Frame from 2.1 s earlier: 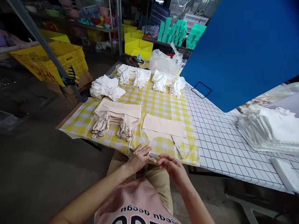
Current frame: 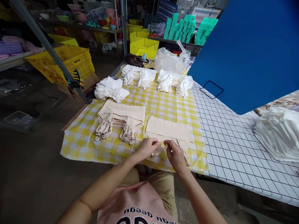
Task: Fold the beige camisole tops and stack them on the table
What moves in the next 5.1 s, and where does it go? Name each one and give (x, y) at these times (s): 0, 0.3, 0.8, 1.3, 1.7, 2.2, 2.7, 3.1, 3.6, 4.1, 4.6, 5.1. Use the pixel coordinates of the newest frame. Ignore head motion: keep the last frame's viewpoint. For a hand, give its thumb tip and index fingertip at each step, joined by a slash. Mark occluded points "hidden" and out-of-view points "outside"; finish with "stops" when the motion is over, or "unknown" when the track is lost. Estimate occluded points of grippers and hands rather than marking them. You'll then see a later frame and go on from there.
beige camisole top: (168, 131) (170, 130) (169, 128) (169, 127) (169, 127) (170, 130) (169, 130) (173, 128) (172, 136) (169, 146) (161, 151) (115, 126)
left hand: (161, 143)/(161, 147) (160, 136)/(161, 135) (161, 132)/(161, 132) (162, 131)/(161, 134) (160, 132)/(161, 133) (155, 131)/(159, 133) (155, 119)/(152, 117) (157, 116)/(156, 117) (144, 134)/(147, 138) (140, 147)/(150, 147) (121, 132)/(124, 132) (80, 110)/(84, 111)
right hand: (167, 145)/(163, 144) (167, 137)/(165, 137) (167, 135)/(163, 133) (165, 133)/(161, 133) (164, 132)/(161, 132) (164, 158)/(160, 155) (188, 127)/(190, 128) (189, 126)/(192, 128) (195, 148)/(195, 150) (193, 159)/(187, 157) (198, 151)/(194, 157) (146, 120)/(148, 129)

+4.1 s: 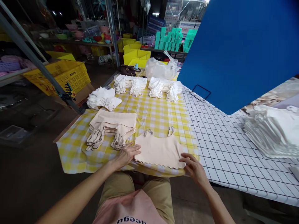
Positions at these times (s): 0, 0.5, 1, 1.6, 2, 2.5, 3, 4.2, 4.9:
beige camisole top: (160, 151) (143, 156) (101, 134) (114, 120) (116, 120) (118, 120) (114, 120) stops
left hand: (132, 153)/(142, 153) (106, 140)/(111, 140) (69, 121)/(73, 122) (100, 113)/(99, 116) (101, 112)/(100, 112) (113, 122)/(114, 116) (107, 116)/(106, 110) (150, 160)/(155, 150) (153, 161)/(155, 150)
right hand: (185, 163)/(179, 161) (180, 154)/(178, 159) (131, 127)/(134, 135) (133, 115)/(134, 119) (135, 115)/(136, 114) (129, 122)/(127, 117) (143, 132)/(141, 127) (166, 153)/(162, 151) (166, 154)/(162, 150)

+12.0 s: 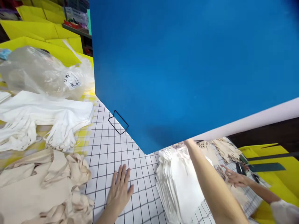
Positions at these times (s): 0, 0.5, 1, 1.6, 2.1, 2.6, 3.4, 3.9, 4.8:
left hand: (131, 183)/(131, 168) (134, 194)/(136, 181) (48, 219)/(72, 218) unknown

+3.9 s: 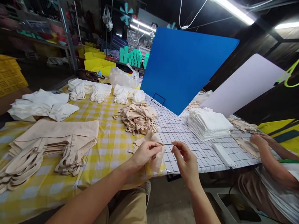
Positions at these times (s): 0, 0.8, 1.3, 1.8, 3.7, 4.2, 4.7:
beige camisole top: (153, 154) (150, 151) (148, 150) (143, 148) (96, 204) (83, 196) (103, 179)
left hand: (165, 147)/(164, 152) (160, 150)/(160, 153) (150, 146)/(151, 143) (138, 150)/(140, 137) (99, 193)/(98, 189) (98, 174)/(95, 175) (92, 165)/(100, 160)
right hand: (173, 147)/(171, 144) (190, 158)/(189, 162) (159, 160)/(159, 148) (150, 153)/(151, 160) (138, 136)/(134, 133) (139, 134)/(137, 134) (119, 157)/(122, 158)

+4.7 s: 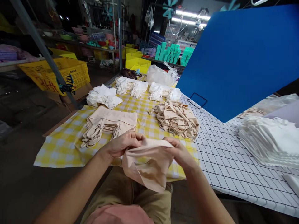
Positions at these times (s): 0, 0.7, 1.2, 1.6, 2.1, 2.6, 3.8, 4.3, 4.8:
beige camisole top: (149, 162) (152, 154) (167, 169) (158, 161) (153, 157) (177, 177) (182, 163) (186, 154) (182, 162)
left hand: (143, 147)/(147, 145) (147, 135)/(152, 133) (153, 151)/(152, 151) (147, 141)/(147, 141) (159, 142)/(157, 138) (160, 146)/(164, 137) (142, 135)/(138, 130) (147, 134)/(146, 130) (149, 127)/(147, 128)
right hand: (161, 148)/(162, 150) (141, 155)/(141, 152) (181, 149)/(179, 151) (174, 138)/(174, 142) (165, 155)/(156, 152) (180, 150)/(179, 151) (229, 148)/(227, 150) unknown

